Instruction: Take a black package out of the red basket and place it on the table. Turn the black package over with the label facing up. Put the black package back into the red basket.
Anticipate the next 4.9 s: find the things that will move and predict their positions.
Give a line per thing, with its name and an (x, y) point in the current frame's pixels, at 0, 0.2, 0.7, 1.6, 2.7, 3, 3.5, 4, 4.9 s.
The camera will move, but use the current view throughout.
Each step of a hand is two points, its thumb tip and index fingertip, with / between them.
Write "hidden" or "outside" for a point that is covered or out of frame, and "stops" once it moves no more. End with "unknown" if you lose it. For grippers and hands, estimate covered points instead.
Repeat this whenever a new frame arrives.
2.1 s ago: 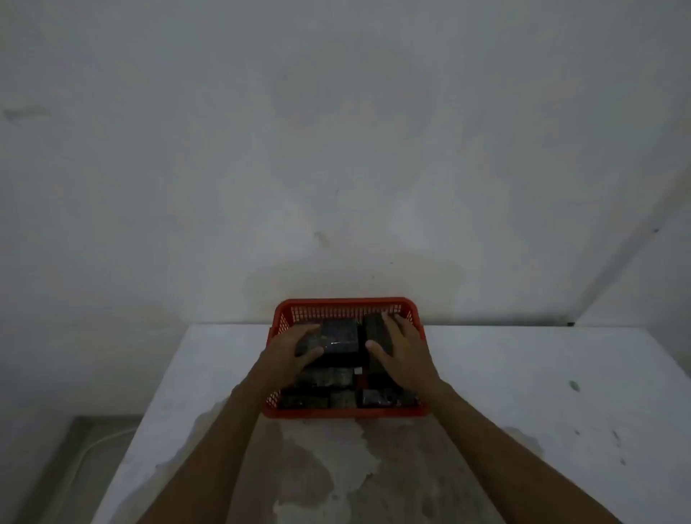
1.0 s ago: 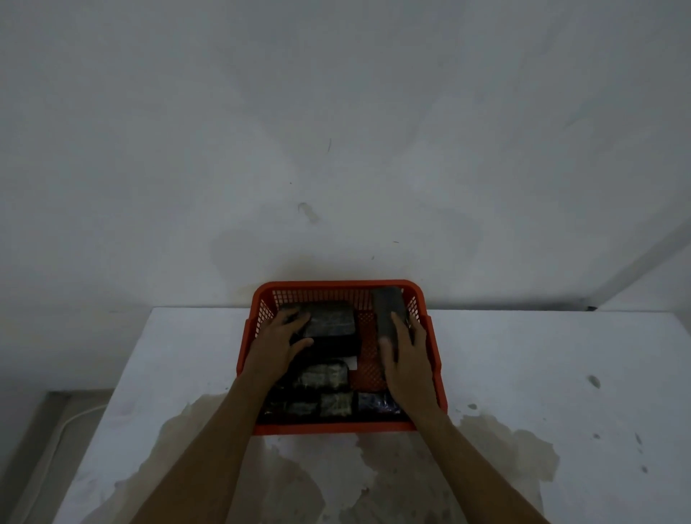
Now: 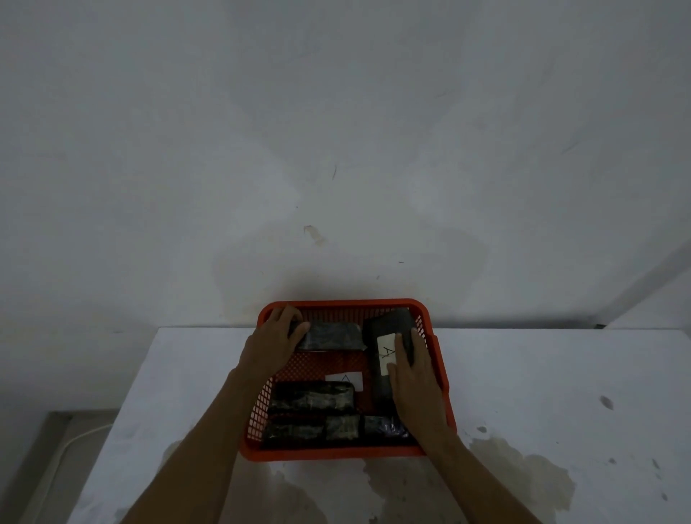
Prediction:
large black tape-wrapped package with white A label: (327, 336) (326, 345) (322, 341) outside outside outside outside (312, 449) (317, 335)
left hand: (306, 323)/(300, 323) (304, 330)/(299, 325) (304, 345)/(292, 335) outside/(326, 484) outside outside outside (261, 472)/(254, 442) (288, 329)/(273, 330)
right hand: (391, 372)/(401, 340) (390, 368)/(401, 336) (345, 355)/(365, 315) outside/(435, 494) outside/(429, 521) outside outside (421, 442)/(422, 424) (369, 388)/(378, 348)

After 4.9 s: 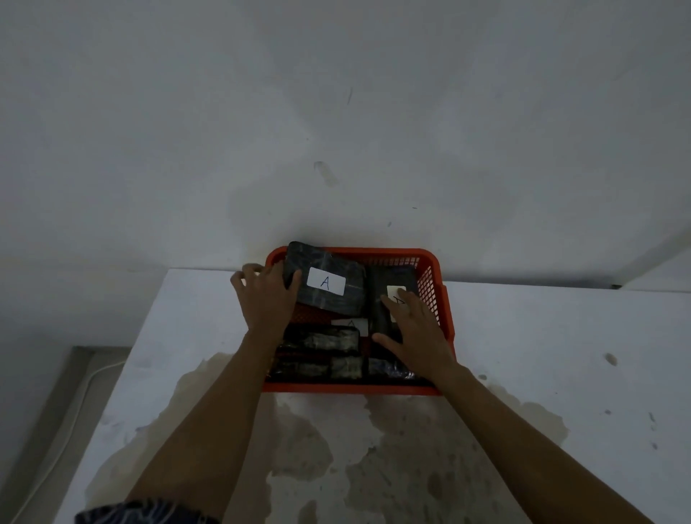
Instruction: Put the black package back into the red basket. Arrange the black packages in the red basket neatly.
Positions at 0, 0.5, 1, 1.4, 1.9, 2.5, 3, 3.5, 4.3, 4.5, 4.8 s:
left hand: (295, 272)/(281, 273) (299, 287)/(280, 260) (293, 347)/(286, 320) (293, 349)/(287, 329) (290, 338)/(283, 328) (301, 332)/(274, 321) (326, 356)/(320, 343) (336, 363)/(334, 356) (340, 368)/(339, 351) (337, 357)/(336, 355) (336, 354)/(338, 348)
right hand: (374, 332)/(385, 295) (353, 347)/(353, 323) (352, 343)/(352, 325) (351, 343)/(352, 331) (378, 317)/(386, 288) (378, 319)/(387, 288) (377, 325)/(385, 292) (403, 335)/(411, 313) stops

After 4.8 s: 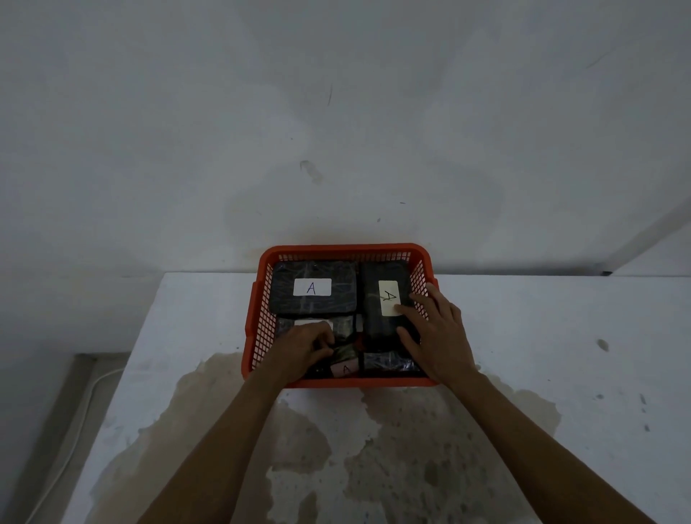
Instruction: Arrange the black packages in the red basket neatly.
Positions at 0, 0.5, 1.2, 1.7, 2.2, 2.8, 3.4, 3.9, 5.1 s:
small black package with A label: (288, 364) (288, 364) (288, 364) (288, 364) (288, 364) (288, 364) (288, 364) (288, 364) (263, 375)
left hand: (331, 350)/(332, 344) (336, 352)/(340, 340) (362, 365)/(363, 340) (371, 361)/(368, 340) (364, 352)/(364, 346) (373, 359)/(367, 344) (370, 346)/(363, 350) (370, 344)/(361, 347) (256, 353)/(261, 337)
right hand: (401, 326)/(404, 309) (393, 351)/(397, 339) (396, 360)/(399, 347) (402, 339)/(400, 329) (409, 336)/(407, 323) (410, 334)/(408, 322) (409, 333)/(407, 322) (405, 343)/(410, 336) (300, 374)/(302, 353)

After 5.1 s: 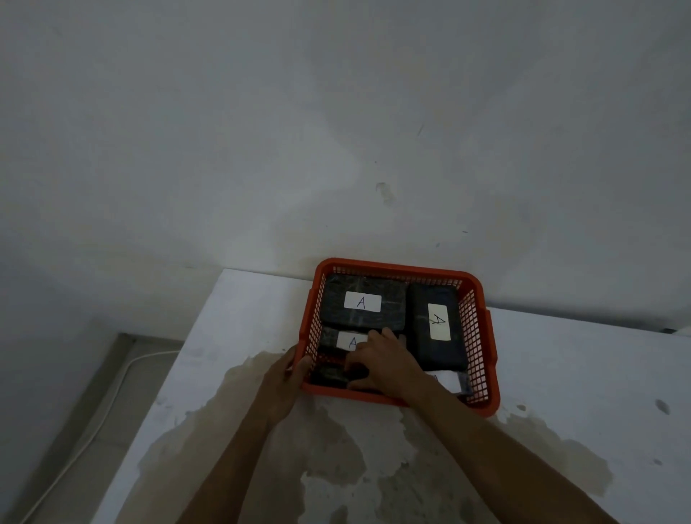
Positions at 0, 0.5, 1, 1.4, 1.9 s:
right hand: (345, 383)/(348, 364) (349, 359)/(348, 353) (350, 363)/(348, 352) (344, 373)/(352, 358) (350, 364)/(354, 351)

